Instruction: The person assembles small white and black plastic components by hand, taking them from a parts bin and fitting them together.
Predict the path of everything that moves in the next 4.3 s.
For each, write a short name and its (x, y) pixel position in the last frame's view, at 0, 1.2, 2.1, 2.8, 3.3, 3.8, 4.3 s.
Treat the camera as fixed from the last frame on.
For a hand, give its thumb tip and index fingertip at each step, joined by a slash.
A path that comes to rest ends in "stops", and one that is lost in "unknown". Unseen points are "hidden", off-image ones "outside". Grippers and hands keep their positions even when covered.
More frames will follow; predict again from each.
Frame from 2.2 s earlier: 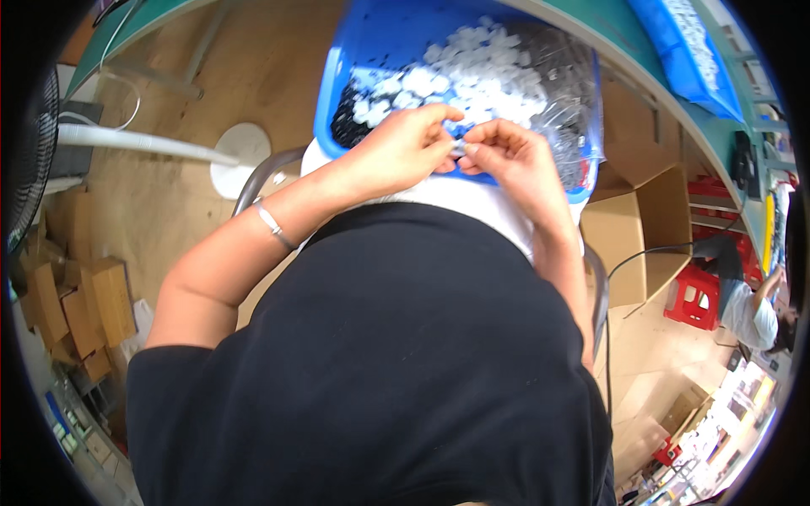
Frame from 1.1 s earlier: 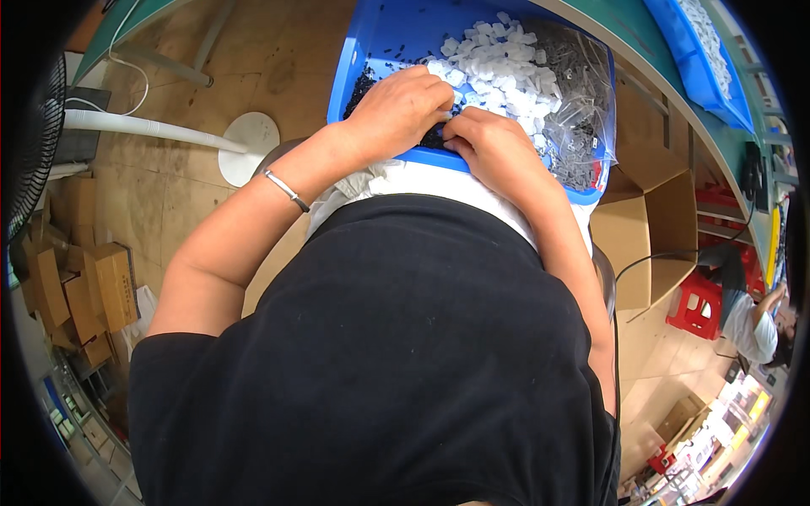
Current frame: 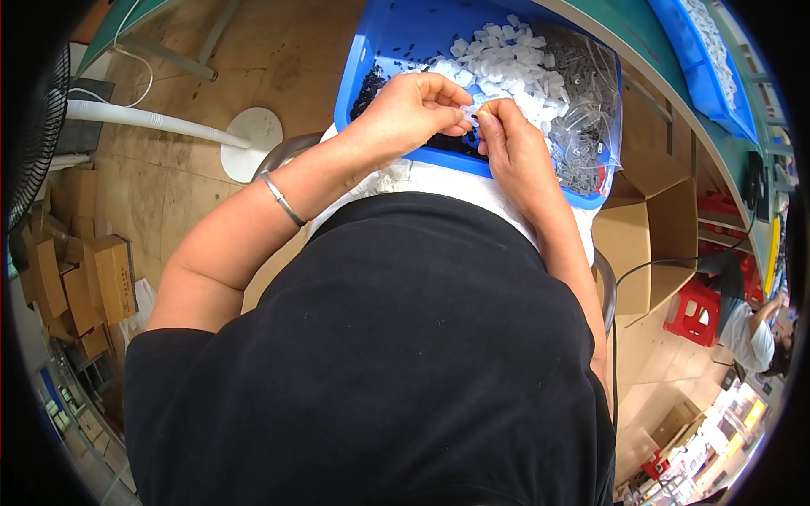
small white plastic part: (471, 113) (474, 111) (472, 117) (476, 129) (472, 124) (477, 118) (483, 122)
left hand: (464, 111)/(468, 105) (468, 111)/(471, 99) (468, 124)/(471, 107) (475, 125)/(477, 118) (471, 125)/(474, 117) (476, 116)/(475, 110) (480, 119)/(478, 114)
right hand: (481, 117)/(483, 121) (479, 118)/(477, 124) (477, 128)/(478, 132) (580, 156)/(583, 152) (579, 129)/(578, 120) (516, 123)/(503, 122) (498, 123)/(492, 125)

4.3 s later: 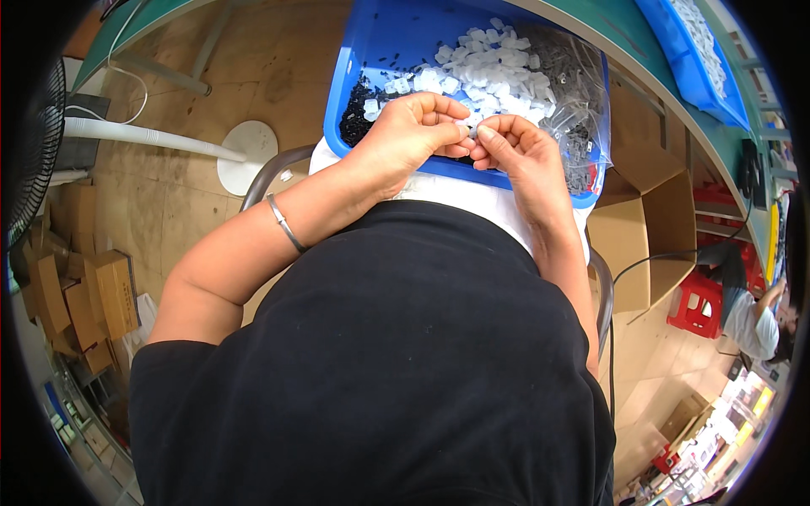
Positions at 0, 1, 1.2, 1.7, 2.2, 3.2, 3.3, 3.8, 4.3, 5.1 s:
small white plastic part: hidden hidden hidden hidden hidden hidden hidden (434, 88) (443, 102) (452, 116)
left hand: (466, 125)/(464, 119) (457, 125)/(460, 117) (460, 133)/(466, 124) (462, 140)/(474, 128) (463, 137)/(470, 128) (428, 96)/(432, 86) (424, 97)/(425, 90) (426, 88)/(425, 90) (437, 95)/(444, 92) (446, 114)/(453, 104)
right hand: (484, 128)/(478, 130) (482, 136)/(478, 127) (479, 141)/(481, 131) (481, 145)/(487, 134) (478, 146)/(478, 137) (703, 42)/(704, 27) (610, 47)/(610, 27) (443, 150)/(445, 144) (469, 124)/(459, 122) (470, 121)/(464, 119)

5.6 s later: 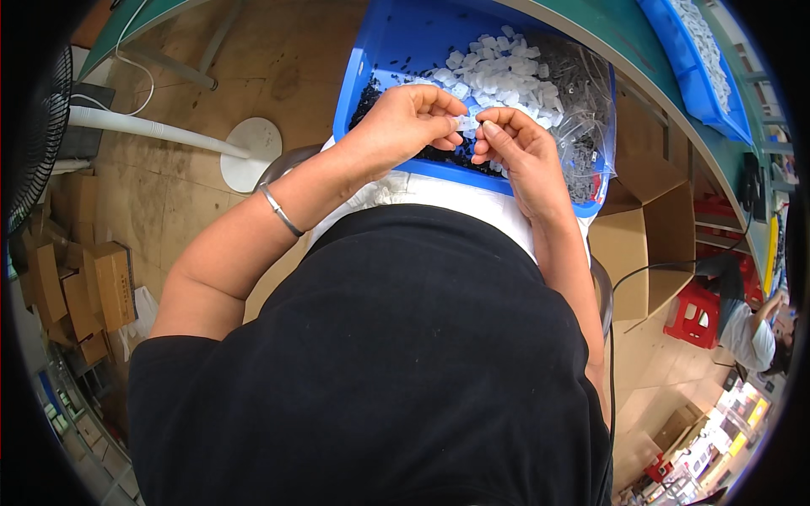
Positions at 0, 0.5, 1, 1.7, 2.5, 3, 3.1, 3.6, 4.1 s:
small white plastic part: (467, 124) (467, 127) (469, 128) (475, 144) (471, 137) (465, 134) (466, 133) (470, 136) (476, 136)
left hand: (458, 121)/(463, 114) (459, 124)/(466, 116) (462, 126)/(467, 116) (474, 145)/(474, 129) (473, 136)/(475, 131) (465, 131)/(468, 127) (466, 131)/(468, 128) (468, 135)/(470, 127) (472, 134)/(471, 124)
right hand: (486, 125)/(477, 120) (482, 130)/(479, 119) (482, 136)/(487, 128) (484, 145)/(493, 127) (579, 161)/(583, 157) (581, 156)/(583, 155) (584, 153)/(584, 153) (506, 139)/(498, 128) (495, 137)/(489, 137)

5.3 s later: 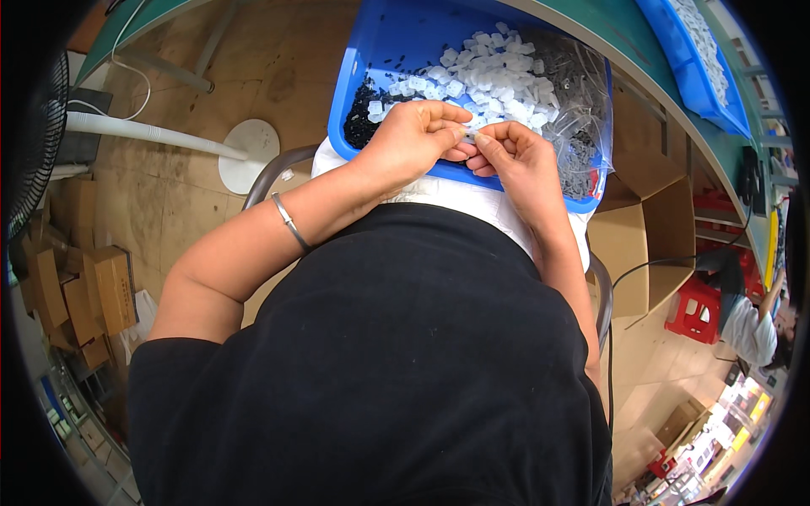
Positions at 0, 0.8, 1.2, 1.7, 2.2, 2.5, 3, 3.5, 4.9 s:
small white plastic part: hidden hidden hidden (452, 111) (460, 122) (464, 124) (455, 115) (450, 110) (461, 122)
left hand: (464, 130)/(468, 120) (427, 117)/(430, 105) (424, 135)/(431, 127) (440, 121)/(441, 114) (453, 120)/(456, 112) (456, 122)/(458, 117) (452, 108)/(452, 110) (448, 97)/(446, 111) (454, 113)/(451, 110)
right hand: (483, 136)/(478, 140) (681, 50)/(689, 40) (450, 152)/(443, 145) (474, 129)/(467, 124) (479, 120)/(472, 124) (479, 120)/(472, 127) (459, 151)/(455, 146) (469, 137)/(464, 132) (472, 119)/(467, 115)

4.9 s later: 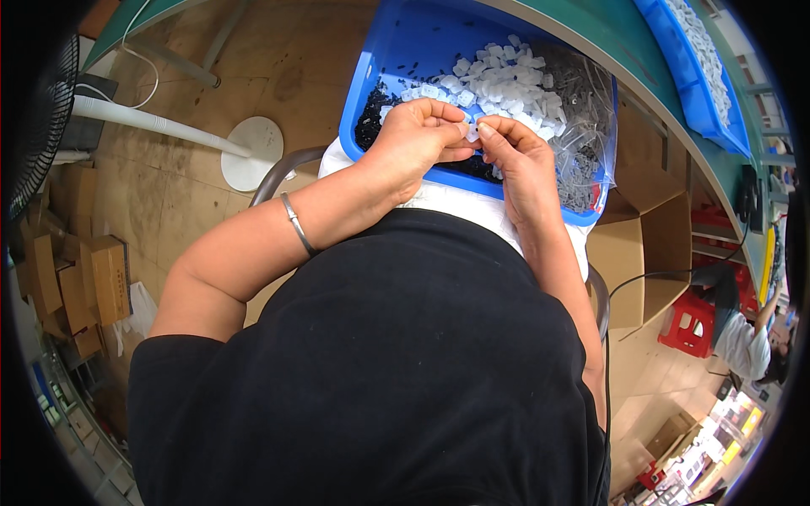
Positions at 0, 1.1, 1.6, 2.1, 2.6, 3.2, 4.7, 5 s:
small white plastic part: (472, 132) (480, 131) (476, 145) (473, 146) (471, 137) (483, 140) (479, 148) (548, 118)
left hand: (466, 122)/(462, 119) (477, 133)/(469, 123) (483, 143)/(477, 137) (476, 139)/(477, 135) (471, 138)/(475, 130) (477, 141)/(479, 131) (471, 141)/(476, 125) (467, 120)/(468, 103)
right hand: (482, 130)/(477, 125) (502, 134)/(496, 127) (572, 157)/(576, 152) (576, 158)/(576, 156) (519, 143)/(512, 137) (499, 144)/(493, 137) (492, 151)/(491, 143) (560, 118)/(558, 107)

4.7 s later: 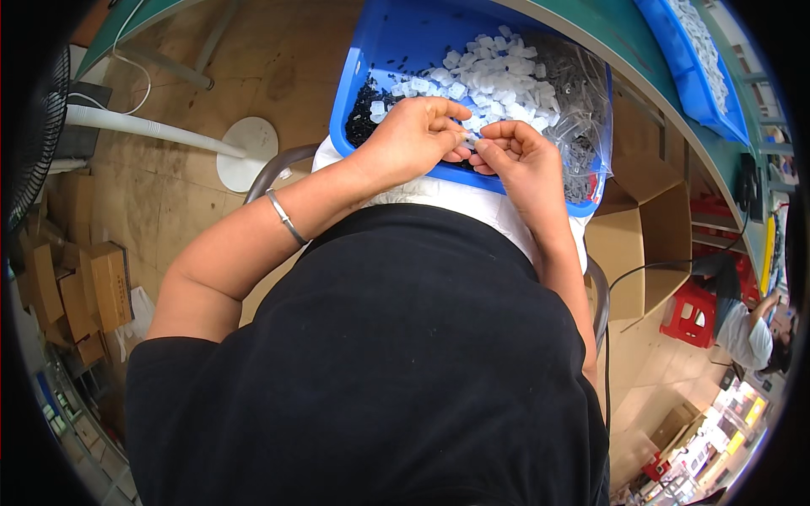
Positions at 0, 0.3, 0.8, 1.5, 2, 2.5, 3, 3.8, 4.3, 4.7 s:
small white plastic part: (471, 140) (539, 107) hidden hidden hidden hidden hidden hidden hidden hidden
small white plastic part: hidden hidden hidden (436, 106) (438, 105) (449, 119) (453, 120) (466, 124) (459, 131) (463, 142)
left hand: (462, 133)/(467, 118) (457, 113)/(458, 95) (427, 118)/(430, 108) (429, 107)/(438, 96) (433, 113)/(443, 96) (445, 118)/(450, 108) (447, 119)/(454, 110) (459, 127)/(464, 114) (464, 133)/(466, 121) (467, 139)/(468, 133)
right hand: (484, 143)/(483, 135) (551, 107)/(549, 96) (633, 54)/(631, 36) (459, 146)/(454, 140) (447, 155)/(442, 146) (471, 121)/(466, 123) (466, 126)/(464, 121) (475, 127)/(484, 114) (571, 133)/(569, 125) (578, 153)/(580, 150)

